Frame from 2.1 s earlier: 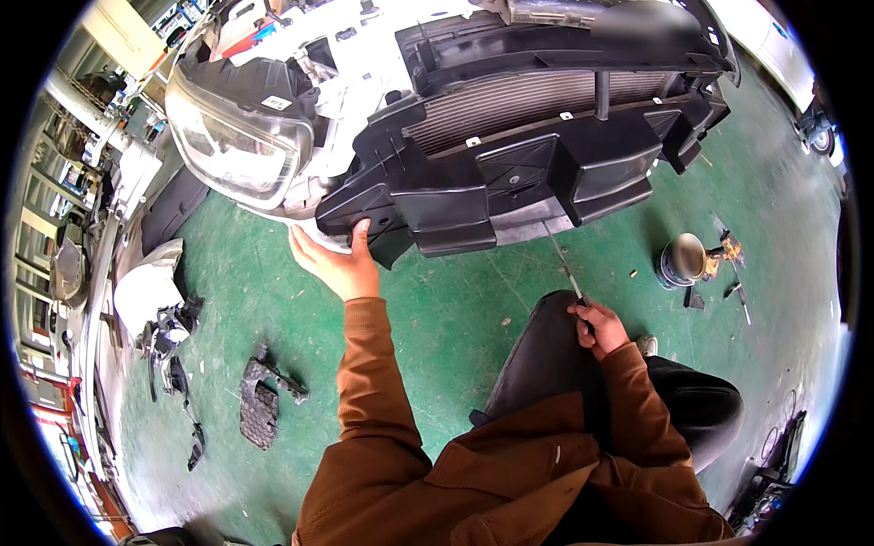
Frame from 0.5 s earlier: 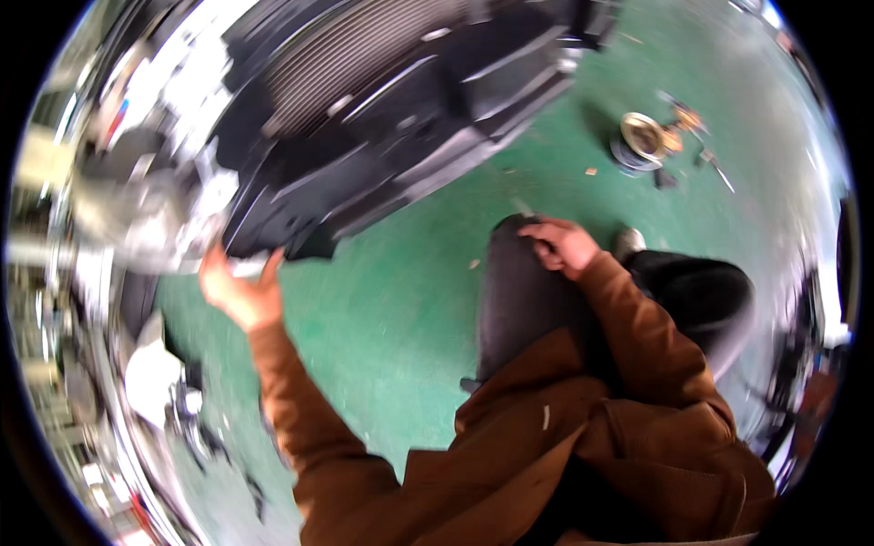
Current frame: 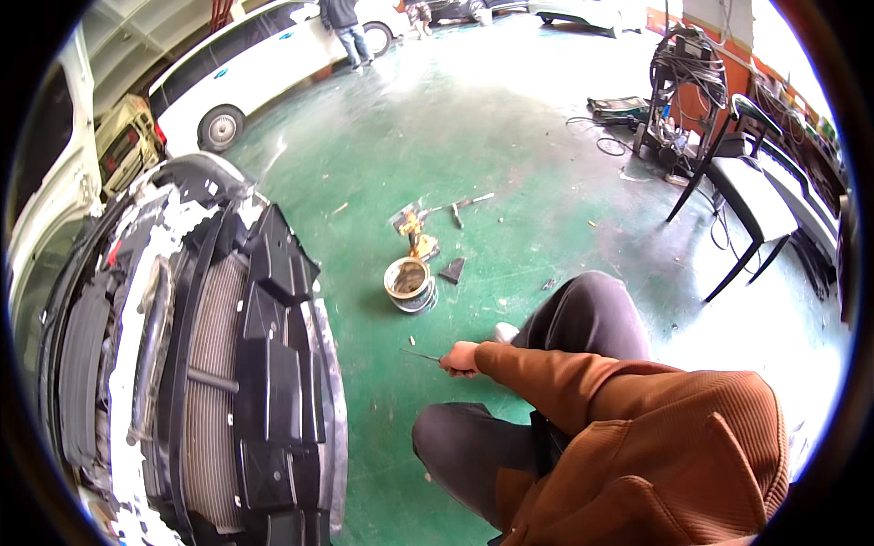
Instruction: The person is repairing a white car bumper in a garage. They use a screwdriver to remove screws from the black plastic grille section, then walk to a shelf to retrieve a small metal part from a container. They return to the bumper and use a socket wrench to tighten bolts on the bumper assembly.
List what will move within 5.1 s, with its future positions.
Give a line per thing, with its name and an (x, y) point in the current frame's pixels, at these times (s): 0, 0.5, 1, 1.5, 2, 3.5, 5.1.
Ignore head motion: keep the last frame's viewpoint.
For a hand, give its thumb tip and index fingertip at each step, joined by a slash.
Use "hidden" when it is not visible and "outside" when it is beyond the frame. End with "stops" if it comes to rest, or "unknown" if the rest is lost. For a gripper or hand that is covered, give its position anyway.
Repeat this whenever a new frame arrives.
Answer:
long black-handled screwdriver: (434, 359) (424, 276) (410, 271) (417, 276) (431, 371) stops
open metal can with screws: (410, 284) (410, 284) (410, 284) (410, 284) (406, 287) (437, 343) (438, 355)
right hand: (438, 364)/(449, 372) (429, 307)/(437, 310) (422, 300)/(414, 289) (426, 309)/(417, 299) (424, 308)/(416, 304) (470, 345)/(466, 347) (456, 349)/(456, 347)

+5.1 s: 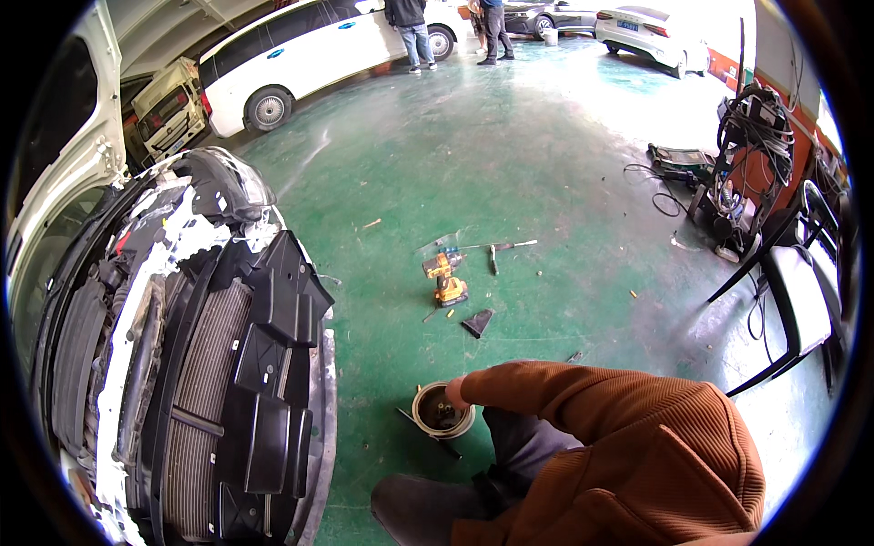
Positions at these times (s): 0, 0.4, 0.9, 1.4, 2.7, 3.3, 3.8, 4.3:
open metal can with screws: (442, 409) (438, 414) (448, 405) (428, 432) (439, 445) (441, 446) (447, 431) (475, 370)
right hand: (463, 405)/(463, 401) (460, 408)/(460, 401) (457, 386)/(451, 376) (440, 410)/(430, 392) (456, 416)/(439, 402) (455, 418)/(441, 404) (458, 404)/(447, 390) (485, 352)/(485, 344)

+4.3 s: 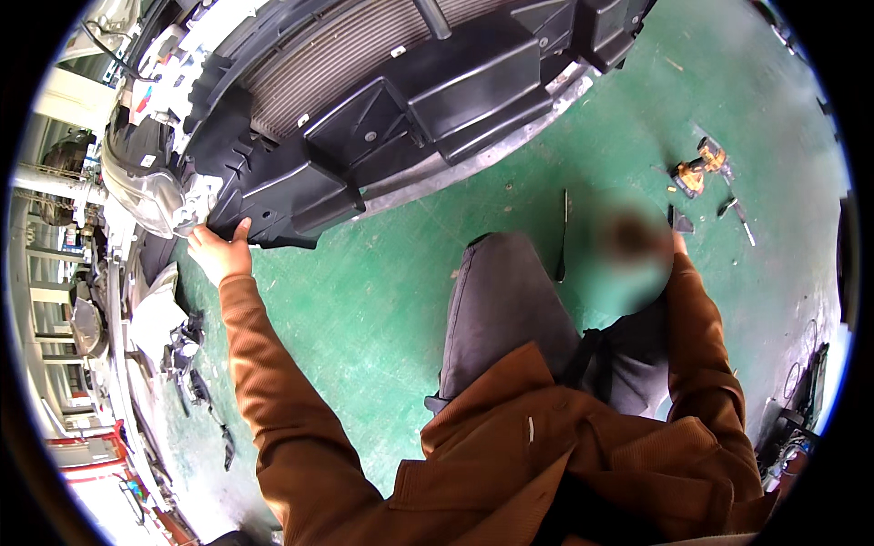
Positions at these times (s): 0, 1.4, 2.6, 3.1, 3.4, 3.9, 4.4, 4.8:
long black-handled screwdriver: (564, 239) (550, 230) (609, 444) (576, 451) outside outside outside outside
left hand: (248, 220)/(206, 222) (242, 225)/(204, 229) (248, 228)/(196, 221) (337, 368)/(306, 317) (449, 410)/(430, 349) outside outside outside
right hand: (654, 245)/(660, 240) (542, 259)/(546, 254) (601, 457)/(597, 453) (570, 453)/(565, 451) outside outside outside outside

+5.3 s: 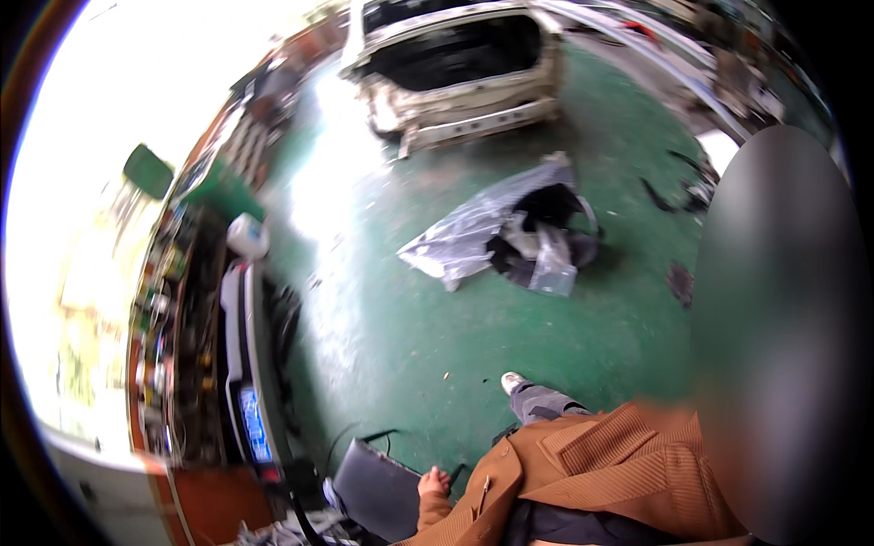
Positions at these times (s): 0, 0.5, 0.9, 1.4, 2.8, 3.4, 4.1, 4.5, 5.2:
long black-handled screwdriver: (545, 299) (491, 274) (463, 282) (428, 292) hidden (208, 197) (181, 219) stops
left hand: (433, 466)/(439, 469) (454, 509)/(467, 508) (426, 460)/(438, 470) (310, 434)/(316, 438) (237, 307)/(242, 309) (238, 272)/(241, 273) (193, 267)/(195, 268) stops
right hand: (608, 412)/(610, 410) (493, 288)/(491, 288) (483, 319)/(488, 320) (431, 293)/(432, 294) (315, 211)/(319, 211) (212, 190)/(212, 192) (181, 214)/(182, 216) stops

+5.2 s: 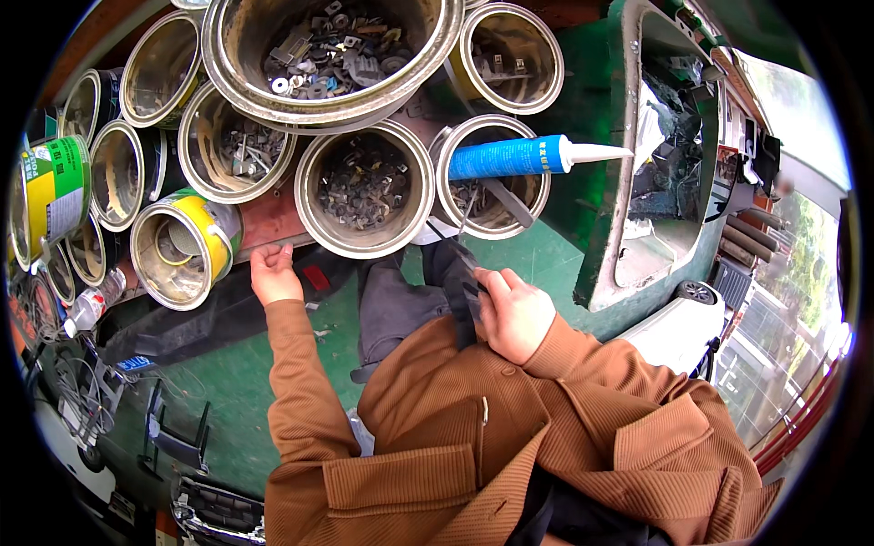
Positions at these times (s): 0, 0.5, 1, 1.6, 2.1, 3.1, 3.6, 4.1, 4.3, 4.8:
left hand: (287, 245)/(279, 250) (293, 245)/(285, 250) (298, 249)/(290, 255) (298, 250)/(289, 255) (295, 253)/(286, 258) (291, 256)/(283, 260) (270, 241)/(265, 231) (292, 55)/(288, 54) (276, 73)/(281, 56) (286, 60)/(288, 54)
right hand: (485, 300)/(482, 276) (489, 299)/(482, 273) (491, 292)/(478, 270) (483, 297)/(473, 272) (475, 296)/(469, 273) (480, 295)/(471, 272) (475, 292)/(466, 273) (465, 298)/(458, 279) (464, 297)/(458, 281) unknown

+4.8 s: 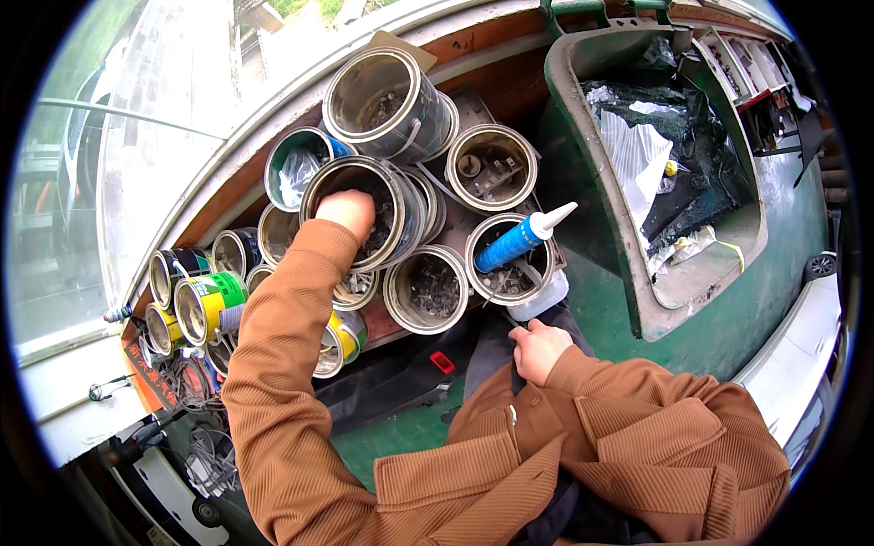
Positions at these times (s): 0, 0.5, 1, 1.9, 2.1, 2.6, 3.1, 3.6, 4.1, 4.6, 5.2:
long black-handled screwdriver: (511, 324) (510, 323) (510, 321) (505, 320) (509, 324) (510, 327) (509, 323) (508, 324) (496, 331) (351, 348) (309, 362)
small metal clip: hidden hidden hidden (327, 243) (326, 236) (320, 287) (370, 310) hidden hidden hidden hidden
left hand: (359, 221)/(360, 216) (359, 216)/(360, 212) (358, 219)/(356, 216) (327, 256)/(327, 247) (325, 248)/(325, 238) (319, 295)/(314, 278) (372, 319)/(367, 306) (367, 370)/(366, 368) (322, 374)/(325, 366) (332, 367)/(331, 367) (334, 370)/(332, 369)

